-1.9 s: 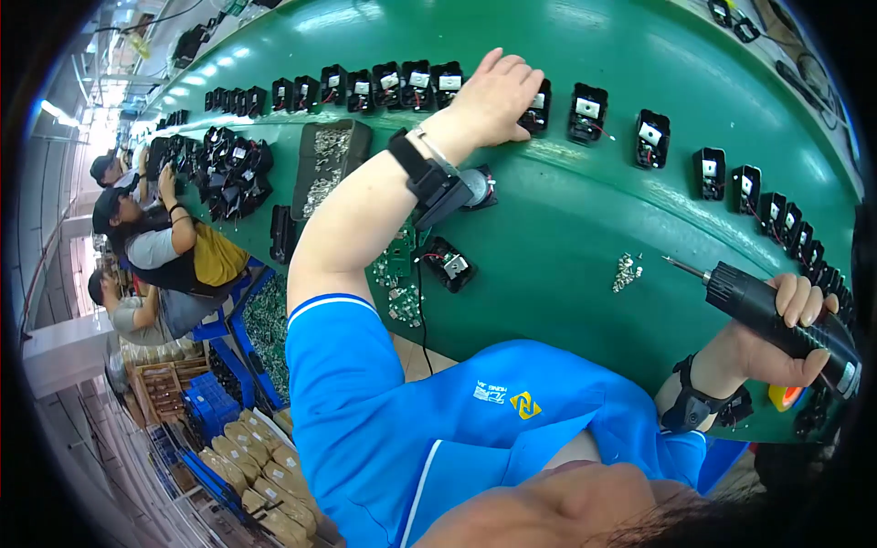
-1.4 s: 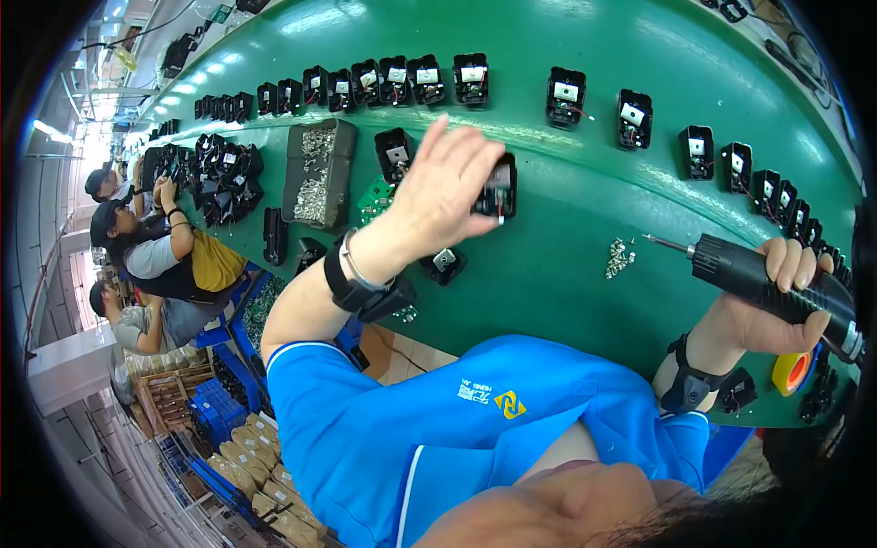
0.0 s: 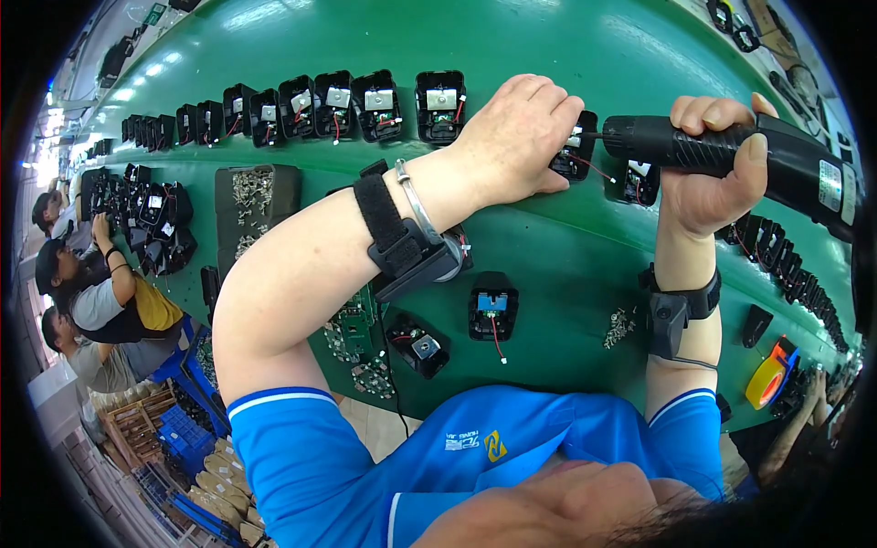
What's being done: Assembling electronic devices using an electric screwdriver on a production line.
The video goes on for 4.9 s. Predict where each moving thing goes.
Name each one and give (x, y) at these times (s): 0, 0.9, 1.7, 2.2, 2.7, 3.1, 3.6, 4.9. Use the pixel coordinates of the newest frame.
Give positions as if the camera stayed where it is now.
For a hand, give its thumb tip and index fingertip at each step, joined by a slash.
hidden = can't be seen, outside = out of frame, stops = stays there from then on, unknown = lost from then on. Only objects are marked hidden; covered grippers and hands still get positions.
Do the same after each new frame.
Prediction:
black electric screwdriver: (726, 153) (708, 136) (765, 351) (774, 371) (791, 384) (793, 385) (793, 359) (761, 206)
left hand: (561, 170)/(576, 109) (547, 161)/(556, 106) (610, 309)/(633, 297) (641, 312)/(640, 306) (677, 310)/(680, 303) (680, 319)/(677, 319) (672, 296)/(663, 302) (601, 185)/(623, 130)
right hand: (761, 151)/(752, 90) (668, 135)/(694, 71) (801, 387)/(823, 330) (800, 401)/(820, 351) unknown

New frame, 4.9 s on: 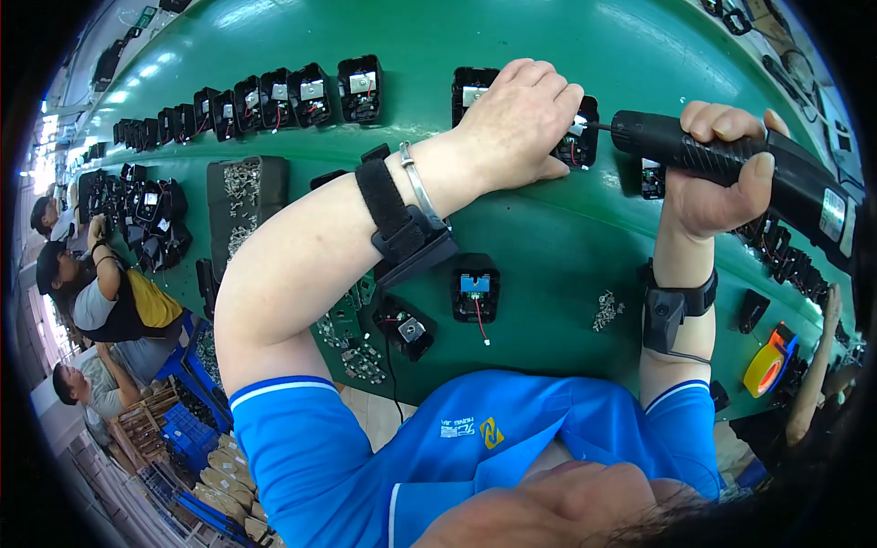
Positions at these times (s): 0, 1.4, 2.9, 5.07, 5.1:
black electric screwdriver: (726, 159) (735, 190) (785, 367) (738, 190) (736, 189)
left hand: (560, 155)/(577, 97) (562, 156)/(594, 97) (661, 302)/(677, 269) (610, 176)/(609, 126) (610, 176)/(608, 127)
right hand: (771, 182)/(770, 113) (792, 213)/(790, 160) (810, 429)/(844, 352) (752, 214)/(771, 145) (747, 211)/(768, 142)

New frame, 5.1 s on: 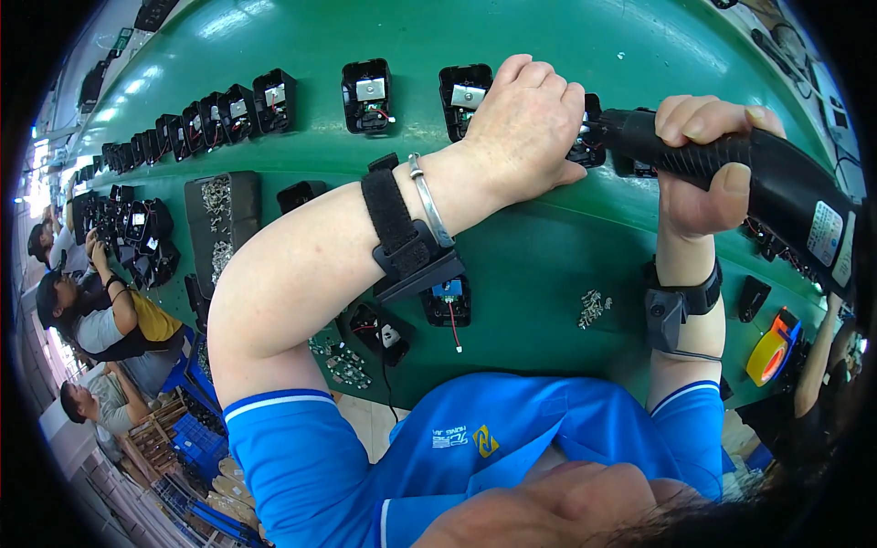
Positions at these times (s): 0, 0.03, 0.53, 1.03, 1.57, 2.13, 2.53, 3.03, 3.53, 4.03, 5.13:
black electric screwdriver: (724, 160) (720, 159) (718, 139) (777, 352) (799, 361) (803, 362) (814, 298) (771, 197) (755, 186) (790, 228) (805, 307)
left hand: (578, 158)/(571, 103) (578, 158)/(570, 103) (562, 157)/(566, 100) (630, 307)/(629, 299) (693, 266)/(690, 258) (691, 269)/(695, 273) (662, 200)/(679, 123) (626, 171)/(642, 109) (623, 167)/(635, 112) (644, 187)/(677, 142) (671, 232)/(672, 223)
right hand: (743, 188)/(760, 102) (737, 186)/(756, 99) (720, 142)/(711, 80) (801, 382)/(821, 323) (823, 421)/(847, 357) unknown

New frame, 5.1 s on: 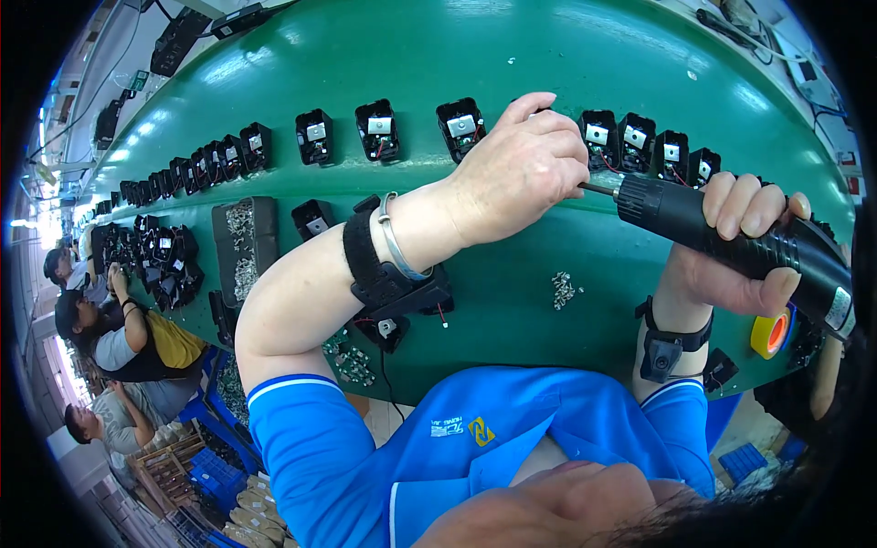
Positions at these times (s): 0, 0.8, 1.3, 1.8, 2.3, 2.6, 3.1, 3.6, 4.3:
black electric screwdriver: (733, 234) (667, 134) (661, 123) (654, 126) (633, 133) (645, 105) (751, 306) (777, 310) (778, 325)
left hand: (575, 193)/(573, 185) (529, 164)/(518, 99) (539, 156)/(533, 103) (541, 156)/(534, 108) (535, 157)/(529, 114) (529, 146)/(531, 85) (607, 300)/(608, 290) (636, 236)/(640, 217) (650, 243)/(651, 233)
right hand: (792, 306)/(805, 197) (718, 141)/(703, 84) (696, 112)/(684, 71) (680, 121)/(676, 71) (617, 144)/(637, 81) (600, 78)/(629, 31) (780, 327)/(791, 275) (819, 365)/(836, 294) (808, 406)/(841, 315)

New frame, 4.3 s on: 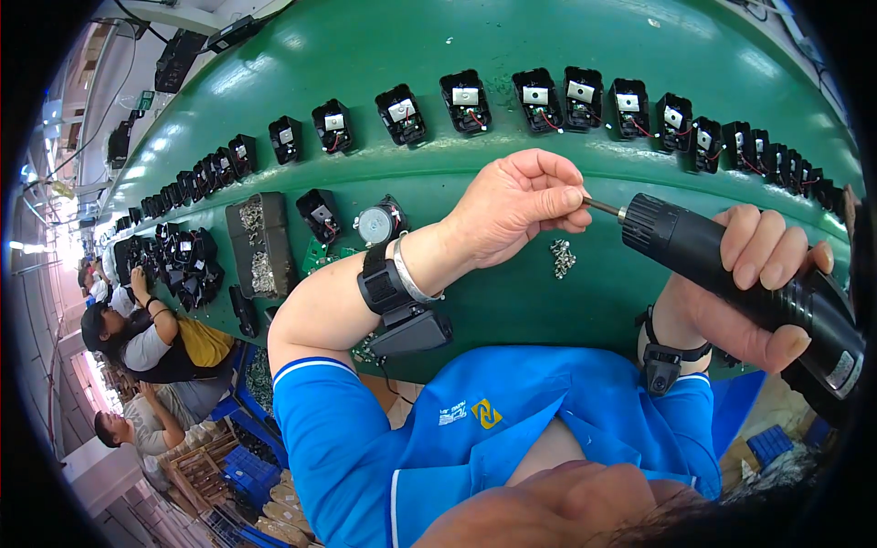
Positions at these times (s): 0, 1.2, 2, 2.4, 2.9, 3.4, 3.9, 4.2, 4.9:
black electric screwdriver: (737, 266) (619, 94) (592, 92) (585, 90) (575, 89) (569, 86) (555, 83) (542, 80) (715, 204)
left hand: (572, 187)/(576, 179) (525, 138)/(512, 83) (517, 139)/(507, 82) (514, 139)/(504, 81) unknown
right hand: (794, 376)/(830, 248) (657, 90)/(646, 35) (628, 92)/(616, 31) (621, 90)/(609, 29) (612, 87)/(599, 26) (605, 83)/(591, 24) (567, 78)/(572, 18) (536, 80)/(549, 22) (780, 235)/(776, 159)

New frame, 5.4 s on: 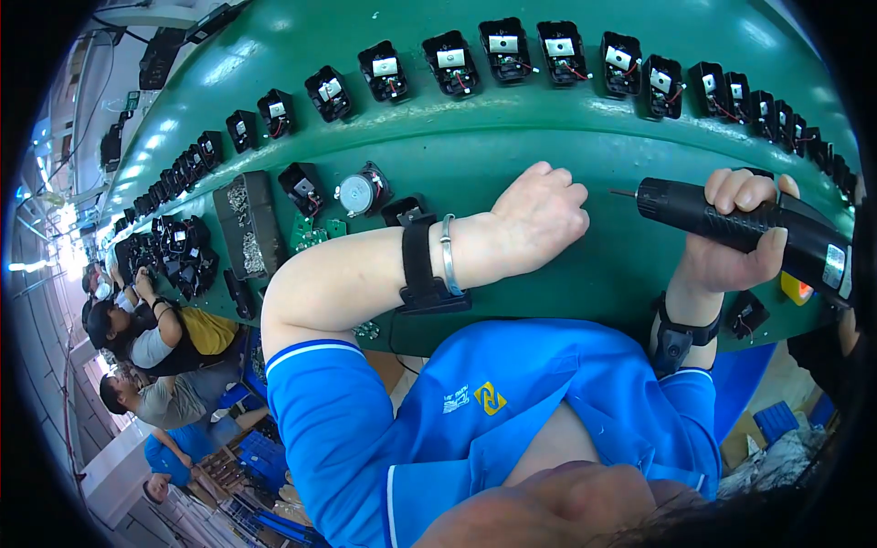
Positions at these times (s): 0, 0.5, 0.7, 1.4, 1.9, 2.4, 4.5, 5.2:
black electric screwdriver: (740, 222) (757, 221) (759, 219) (667, 52) (591, 5) (576, 2) (765, 211) (762, 187)
left hand: (563, 228)/(559, 228) (556, 178)/(562, 149) (553, 179)/(563, 145) (501, 88)/(477, 17) (500, 80)/(487, 24) (505, 82)/(491, 23) (587, 201)/(587, 198) (553, 151)/(571, 143)
right hand: (782, 249)/(784, 172) (832, 286)/(834, 185) (836, 298)/(839, 180) (761, 80)/outside outside outside (812, 246)/(811, 169) unknown

